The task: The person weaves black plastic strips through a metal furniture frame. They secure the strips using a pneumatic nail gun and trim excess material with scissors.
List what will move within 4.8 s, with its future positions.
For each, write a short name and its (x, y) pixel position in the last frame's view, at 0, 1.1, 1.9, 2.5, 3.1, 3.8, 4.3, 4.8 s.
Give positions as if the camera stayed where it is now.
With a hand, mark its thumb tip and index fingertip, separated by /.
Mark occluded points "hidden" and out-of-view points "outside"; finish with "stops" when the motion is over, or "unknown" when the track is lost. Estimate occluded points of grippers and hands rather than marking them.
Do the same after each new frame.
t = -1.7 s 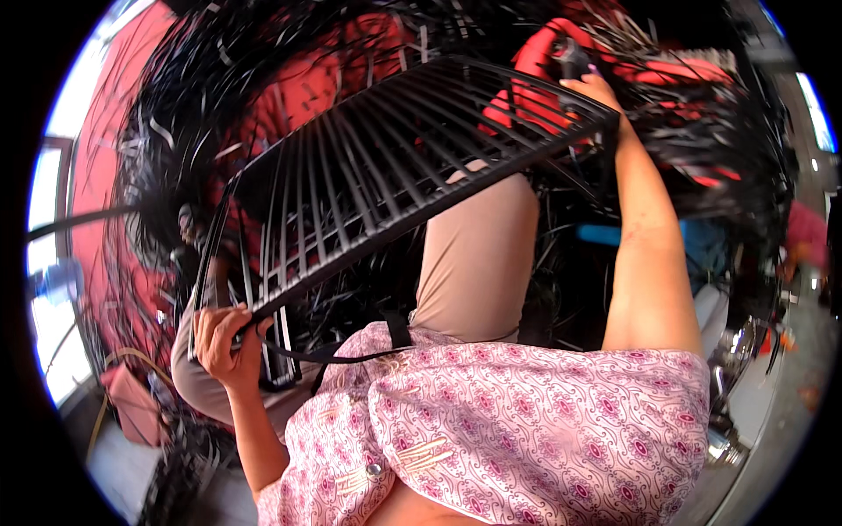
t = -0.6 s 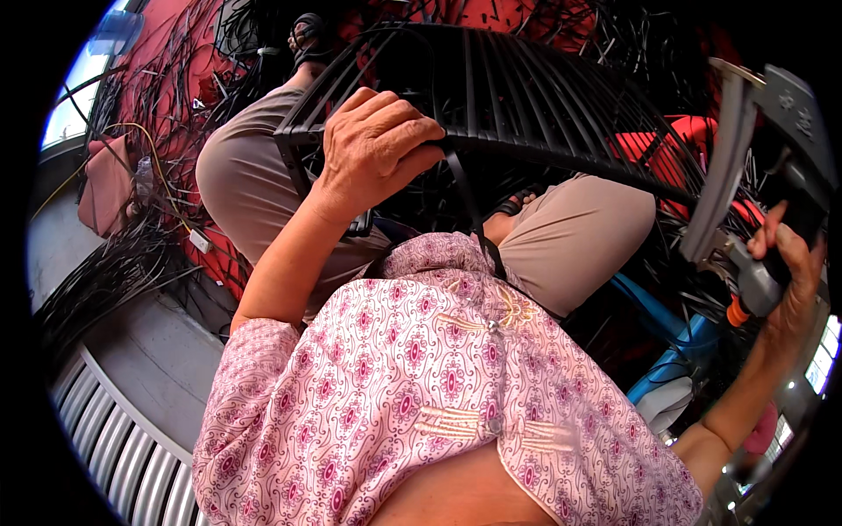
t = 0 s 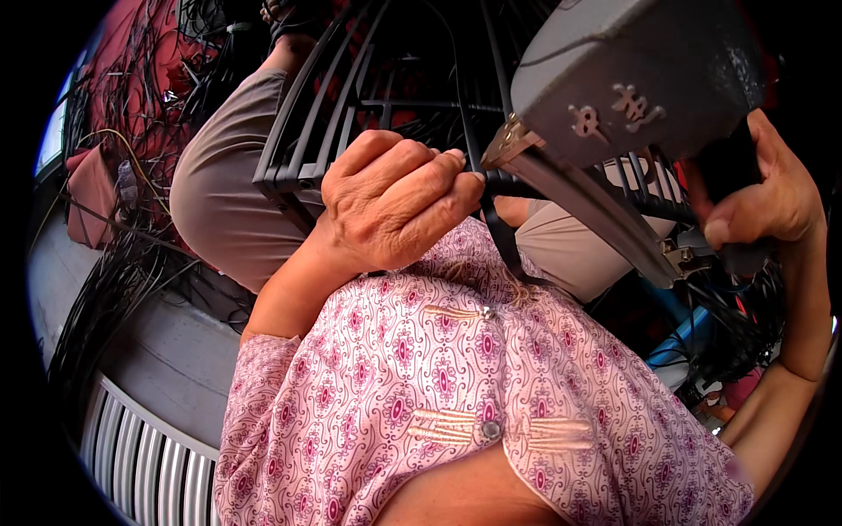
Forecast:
black metal chair frame with woven strips: (421, 99) (405, 96) (628, 143) (613, 111) (576, 138) (560, 84) (562, 105) (566, 149)
gray pneumatic nail gun: (645, 118) (616, 111) (790, 258) (721, 171) stops
long black plastic strip: (500, 234) (495, 230) (489, 255) (511, 255) (581, 271) (605, 197) (655, 243) outside
left hand: (464, 192)/(467, 178) (464, 194)/(458, 177) (445, 169)/(463, 140) (443, 159)/(442, 122) (503, 96)/(471, 95) outside (541, 8)/(510, 10) (519, 99)/(501, 87)
right hand: (717, 224)/(692, 114) (692, 203)/(654, 100) (790, 276)/(792, 247) (726, 171)/(728, 173) (465, 317)/(450, 231) (492, 211)/(492, 203) (632, 225)/(674, 166) unknown

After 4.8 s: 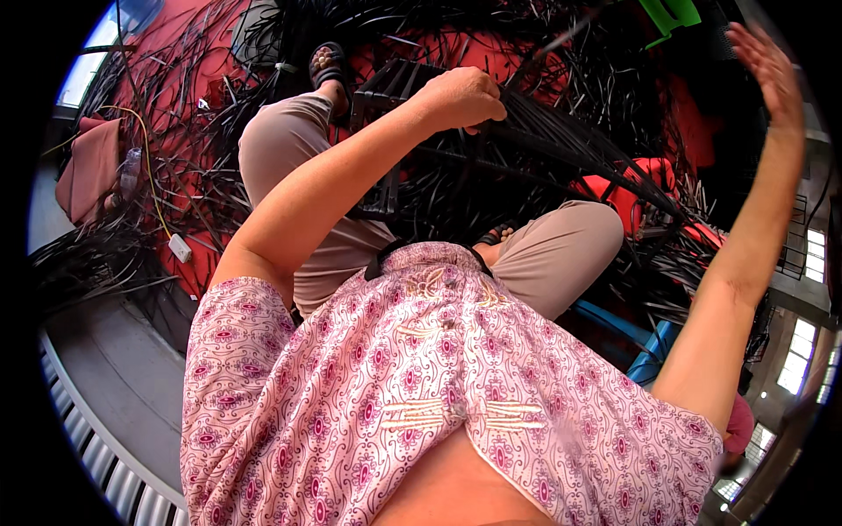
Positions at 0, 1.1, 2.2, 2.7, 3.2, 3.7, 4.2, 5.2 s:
black metal chair frame with woven strips: (526, 151) (482, 123) (516, 109) (533, 107) (523, 99) (531, 119) (536, 118) (515, 56)
long black plastic strip: (559, 42) (450, 91) (556, 160) (572, 253) hidden hidden hidden (433, 93)
left hand: (499, 119)/(488, 119) (474, 81)/(497, 76) outside (416, 44)/(422, 46) (404, 71)/(409, 73) (404, 77)/(407, 80) (408, 83)/(410, 86) (426, 118)/(417, 128)
right hand: (770, 43)/(760, 34) (470, 126)/(461, 102) (678, 79)/(686, 85) (736, 128)/(744, 148) (730, 87)/(734, 88) (728, 87)/(728, 108) (720, 78)/(721, 85) outside

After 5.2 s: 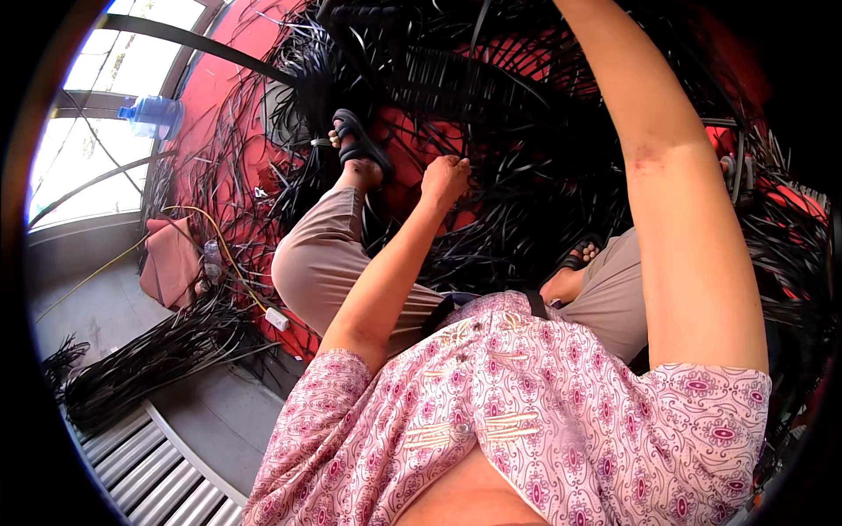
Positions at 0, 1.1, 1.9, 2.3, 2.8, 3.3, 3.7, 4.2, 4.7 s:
black metal chair frame with woven strips: (526, 72) (535, 114) (519, 114) (515, 111) (500, 98) (498, 100) (499, 99) (508, 100) (521, 106)
long black plastic strip: (467, 131) (451, 126) (445, 164) (468, 176) (442, 163) (456, 167) (456, 167) (453, 164) (447, 168)
left hand: (468, 162)/(464, 173) (434, 112)/(438, 124) (423, 176)/(438, 172) (468, 185)/(469, 190) (442, 180)/(439, 193) (458, 205)/(459, 213) (454, 205)/(455, 212) (461, 186)/(462, 194) (426, 168)/(431, 165)
right hand: outside (479, 114)/(463, 111) (451, 109)/(457, 106) (449, 110)/(462, 95) (448, 80)/(468, 72) (449, 78)/(466, 69) (449, 80)/(466, 67) (445, 100)/(464, 90) (450, 120)/(456, 106)

